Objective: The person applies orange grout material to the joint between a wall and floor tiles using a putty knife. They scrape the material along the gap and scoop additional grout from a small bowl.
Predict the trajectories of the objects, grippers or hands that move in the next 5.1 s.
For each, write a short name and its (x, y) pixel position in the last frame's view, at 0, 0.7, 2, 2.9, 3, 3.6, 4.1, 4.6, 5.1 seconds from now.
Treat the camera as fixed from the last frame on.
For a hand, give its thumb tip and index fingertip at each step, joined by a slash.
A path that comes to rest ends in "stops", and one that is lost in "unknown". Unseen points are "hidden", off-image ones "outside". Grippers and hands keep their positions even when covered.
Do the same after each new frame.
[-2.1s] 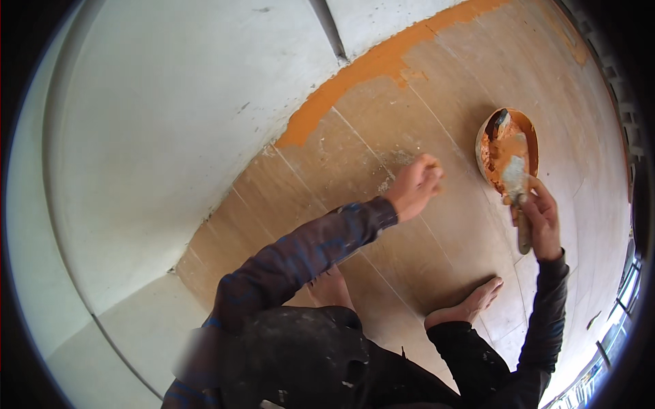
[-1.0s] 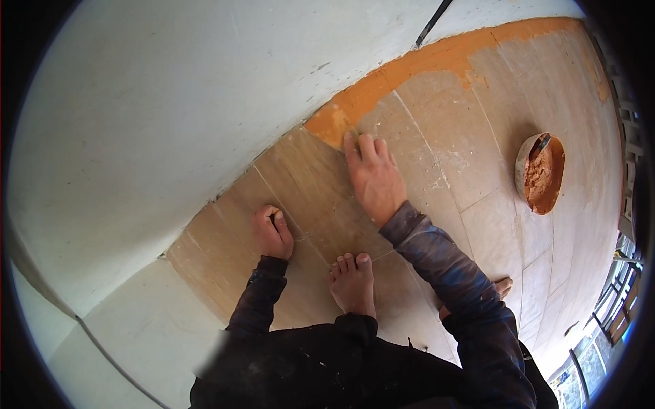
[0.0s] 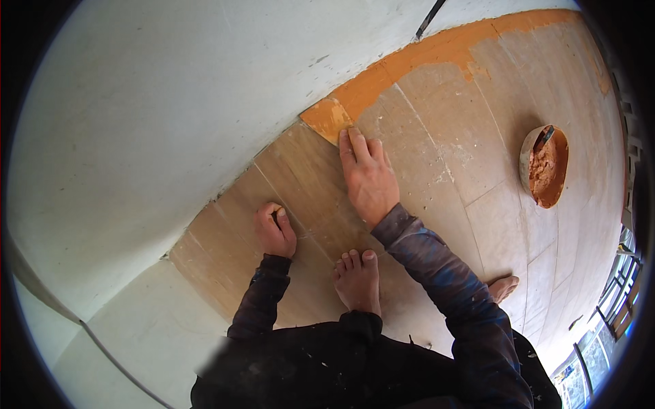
putty knife with grout-covered blade: (339, 130) (308, 159) (343, 157) (331, 147) (332, 145) (330, 161) (317, 169) (356, 118) (386, 115)
left hand: (282, 211)/(276, 206) (274, 204)/(266, 198) (253, 181)/(245, 176) (264, 180)/(263, 176) stops
right hand: (350, 166)/(347, 134) (323, 192)/(314, 164) (348, 166)/(339, 164) (349, 180)/(343, 146) (346, 178)/(342, 143) (347, 189)/(343, 158) (344, 191)/(333, 161) (371, 148)/(366, 116) (392, 143)/(390, 134)

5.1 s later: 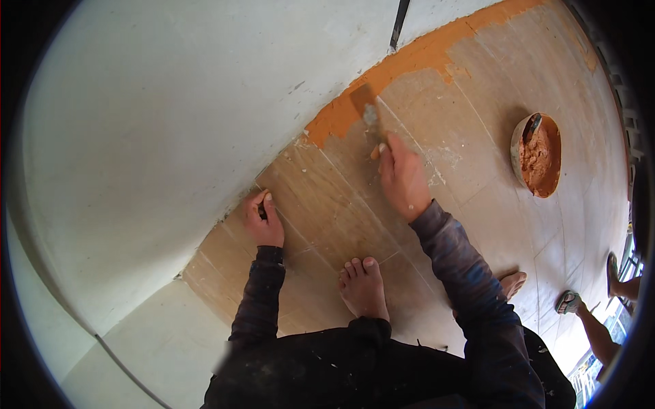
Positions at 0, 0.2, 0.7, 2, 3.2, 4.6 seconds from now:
putty knife with grout-covered blade: (374, 128) (369, 137) (388, 151) (354, 130) (369, 136) (372, 133)
left hand: (268, 196)/(267, 193) (267, 196)/(266, 194) (324, 149)/(321, 137) (285, 189)/(283, 186) (283, 189)/(279, 184) (299, 171)/(294, 165)
right hand: (382, 154)/(380, 145) (376, 154)/(377, 158) (393, 162)/(387, 175) (377, 164)/(364, 132) (376, 146)/(369, 156) (377, 143)/(370, 152)

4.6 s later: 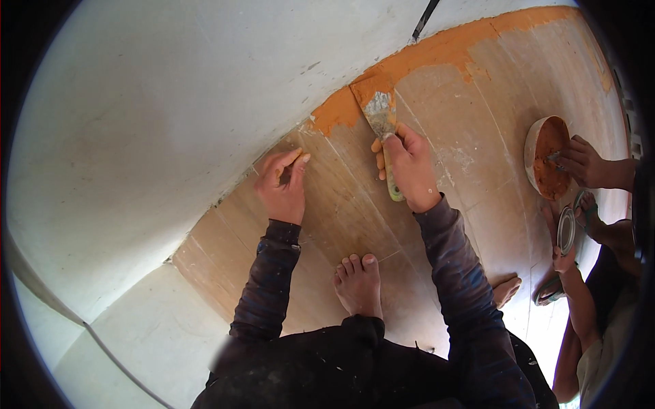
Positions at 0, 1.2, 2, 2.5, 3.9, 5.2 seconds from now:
putty knife with grout-covered blade: (384, 125) (374, 113) (409, 112) (370, 113) (392, 127) (348, 128)
right hand: (389, 136)/(380, 144) (396, 149)/(387, 115) (417, 153)/(413, 120) (388, 145)/(384, 114) (412, 166)/(404, 135) (366, 160)/(358, 133)

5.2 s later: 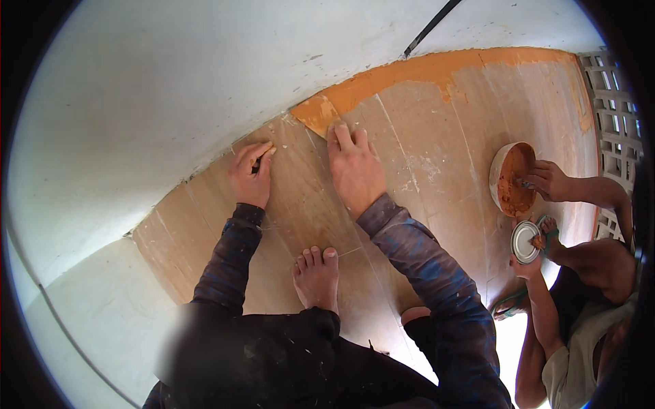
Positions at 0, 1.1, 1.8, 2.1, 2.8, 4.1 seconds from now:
putty knife with grout-covered blade: (327, 125) (285, 145) (308, 139) (332, 127) (335, 127) (355, 114)
left hand: (269, 151)/(267, 145) (253, 154)/(249, 149) (248, 164)/(244, 158) stops
right hand: (338, 157)/(336, 130) (308, 177)/(293, 146) (315, 175)/(312, 146) (340, 169)/(337, 132) (347, 166)/(340, 135) (374, 148)/(367, 118)

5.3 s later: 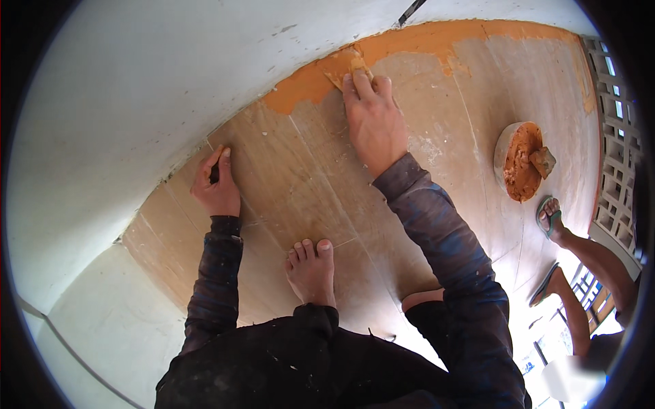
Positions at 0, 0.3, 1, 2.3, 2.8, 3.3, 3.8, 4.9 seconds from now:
putty knife with grout-covered blade: (354, 78) (315, 113) (342, 83) (350, 117) (323, 125) (438, 156) (488, 200) (509, 215)
left hand: (225, 152)/(222, 148) (225, 152)/(221, 147) (225, 151)/(221, 147) (223, 151)/(220, 148) (220, 150)/(216, 146) (291, 159)/(291, 154) (469, 148)/(459, 144) (480, 148)/(473, 148)
right hand: (354, 107)/(350, 81) (348, 142)/(332, 112) (350, 112)/(350, 82) (351, 128)/(353, 132) (327, 144)/(327, 137) (443, 173)/(432, 159) (479, 228)/(491, 205) (516, 224)/(505, 216)

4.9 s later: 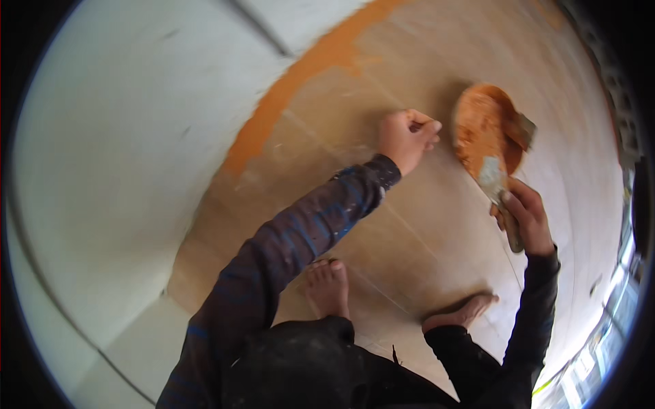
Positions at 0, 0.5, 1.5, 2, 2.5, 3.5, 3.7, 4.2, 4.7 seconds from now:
putty knife with grout-covered blade: (495, 186) (260, 176) (261, 159) (253, 167) (249, 170) (261, 153) (247, 186) (250, 182) (270, 140)
left hand: (437, 125)/(431, 128) (229, 241)/(229, 244) (228, 244)/(228, 247) stops
right hand: (506, 194)/(491, 190) (292, 199)/(266, 173) (287, 183)/(270, 156) (279, 193)/(261, 168) (277, 196)/(259, 171) (284, 183)/(270, 158) (277, 205)/(258, 181) (284, 198)/(260, 177) (294, 167)/(281, 141)

